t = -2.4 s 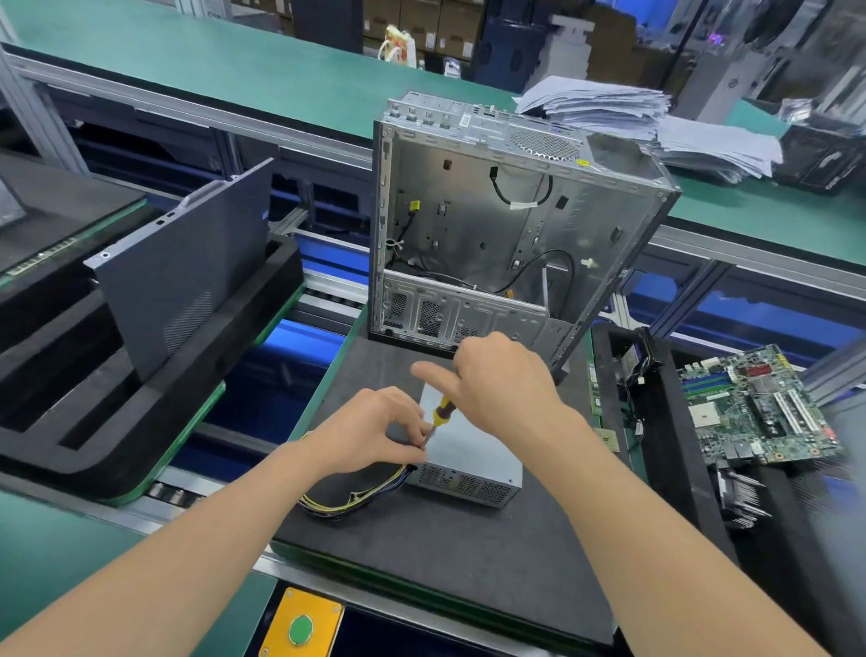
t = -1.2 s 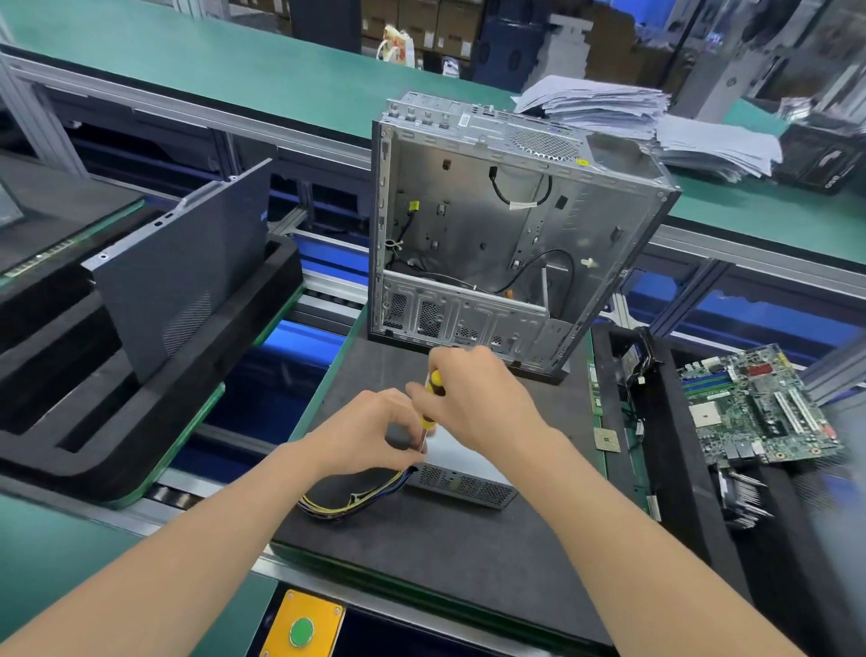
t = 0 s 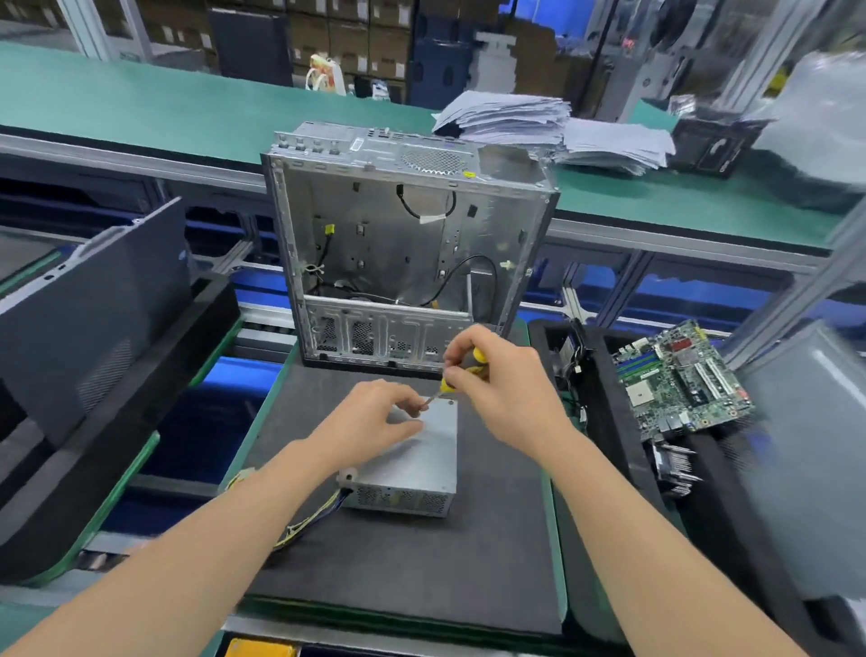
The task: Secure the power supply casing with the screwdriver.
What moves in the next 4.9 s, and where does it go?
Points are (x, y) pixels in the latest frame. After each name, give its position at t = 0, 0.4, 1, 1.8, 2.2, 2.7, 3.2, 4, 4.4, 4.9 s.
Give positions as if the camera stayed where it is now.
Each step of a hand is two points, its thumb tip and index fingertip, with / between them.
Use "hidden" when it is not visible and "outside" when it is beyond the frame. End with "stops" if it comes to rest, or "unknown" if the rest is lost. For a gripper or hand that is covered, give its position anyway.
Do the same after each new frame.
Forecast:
yellow and black screwdriver: (451, 381) (579, 392) (623, 383) (555, 359) (525, 367) (488, 412) (465, 439) (458, 445) (453, 453) (458, 455)
small screw: hidden hidden hidden (480, 362) (455, 378) (456, 457) (446, 486) hidden hidden hidden
left hand: (421, 423)/(426, 412) (513, 429)/(515, 422) (520, 410)/(521, 413) (477, 364)/(486, 366) (451, 376)/(459, 383) (453, 459)/(452, 459) (440, 476)/(444, 485) (434, 478)/(444, 484) (453, 493)/(443, 488) (450, 490)/(443, 481)
right hand: (450, 370)/(452, 364) (580, 387)/(582, 385) (624, 377)/(629, 374) (567, 356)/(570, 349) (536, 356)/(544, 355) (486, 386)/(495, 375) (453, 424)/(463, 409) (442, 439)/(461, 429) (460, 456)/(439, 454) (443, 395)/(482, 424)

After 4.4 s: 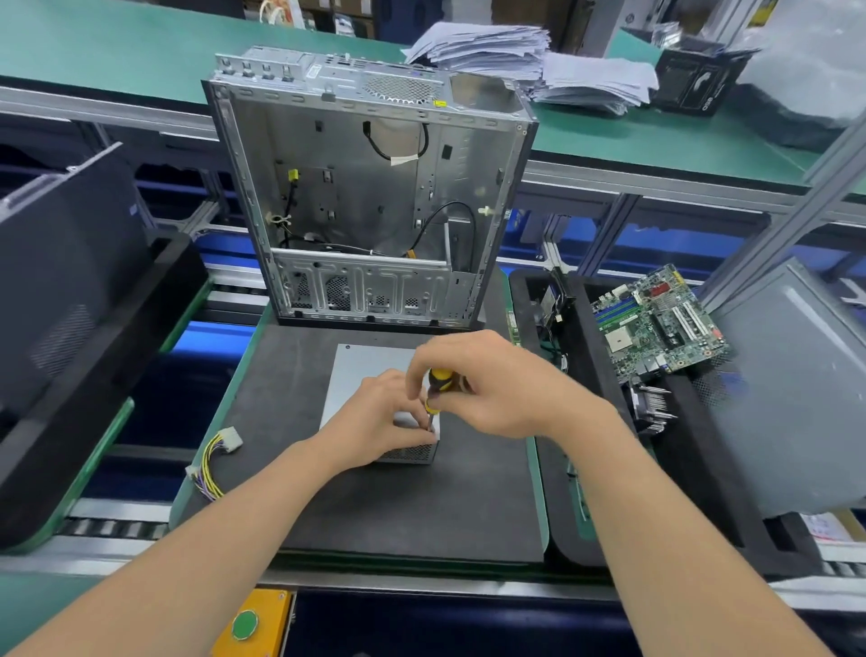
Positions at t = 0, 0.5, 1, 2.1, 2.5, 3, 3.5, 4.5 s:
yellow and black screwdriver: (434, 398) (439, 400) (437, 388) (444, 382) (439, 388) stops
right hand: (441, 401)/(420, 399) (423, 342)/(462, 368) (427, 366)/(446, 371) (426, 380)/(439, 381) (417, 360)/(468, 371) (456, 381)/(440, 388) (412, 363)/(450, 370) (449, 388)/(438, 393)

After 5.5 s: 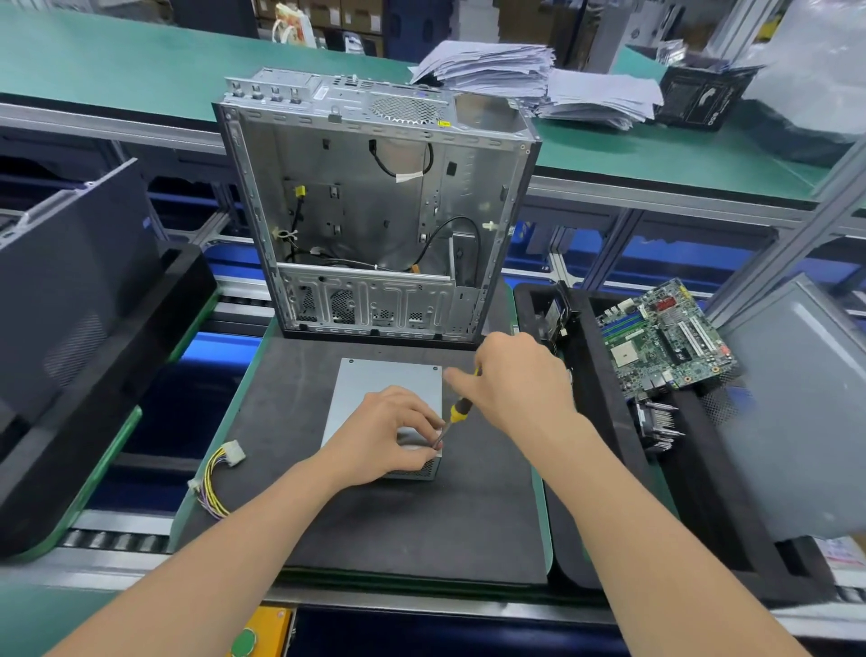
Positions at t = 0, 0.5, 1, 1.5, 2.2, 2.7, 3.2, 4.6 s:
yellow and black screwdriver: (459, 410) (438, 407) (429, 414) (374, 360) (475, 367) (453, 345) (432, 346) (444, 381)
gray power supply with cables: (384, 416) (384, 416) (384, 416) (379, 421) (415, 396) (413, 380) stops
left hand: (433, 453)/(438, 447) (432, 454)/(433, 449) (422, 447)/(425, 413) (340, 487)/(302, 494) (360, 362)/(348, 393) (379, 335)/(362, 352) (329, 373)/(302, 383) (421, 369)/(430, 366)
right hand: (449, 369)/(489, 385) (429, 412)/(427, 397) (425, 394)/(426, 365) (396, 362)/(386, 355) (431, 389)/(462, 385) (424, 383)/(465, 387) (424, 382)/(466, 390) (458, 359)/(457, 357)

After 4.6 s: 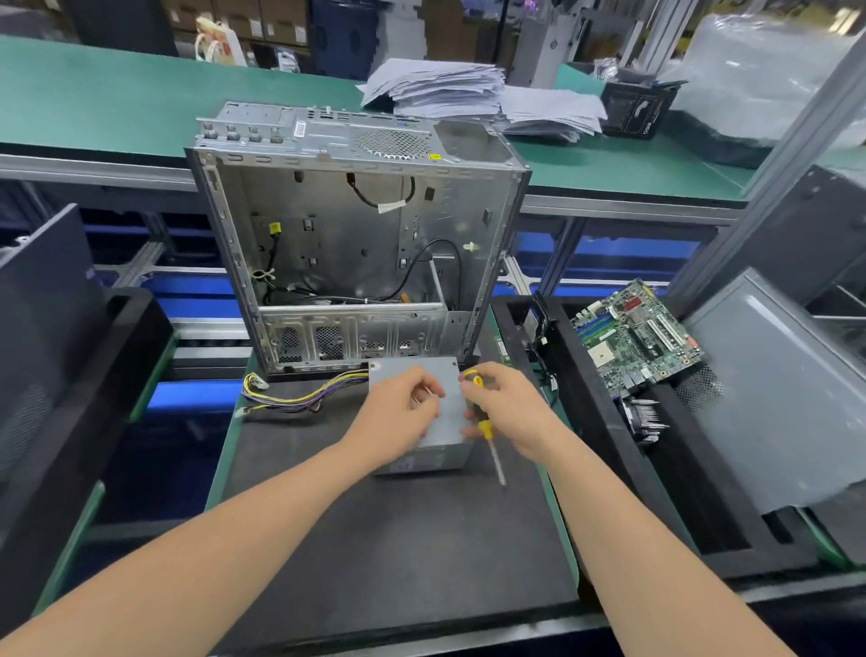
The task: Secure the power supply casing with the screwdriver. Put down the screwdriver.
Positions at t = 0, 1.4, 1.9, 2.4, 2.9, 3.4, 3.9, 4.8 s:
yellow and black screwdriver: (486, 428) outside outside outside outside stops
left hand: (430, 403)/(439, 399) outside outside outside outside outside outside outside
right hand: (465, 388)/(462, 385) outside outside outside outside outside outside outside

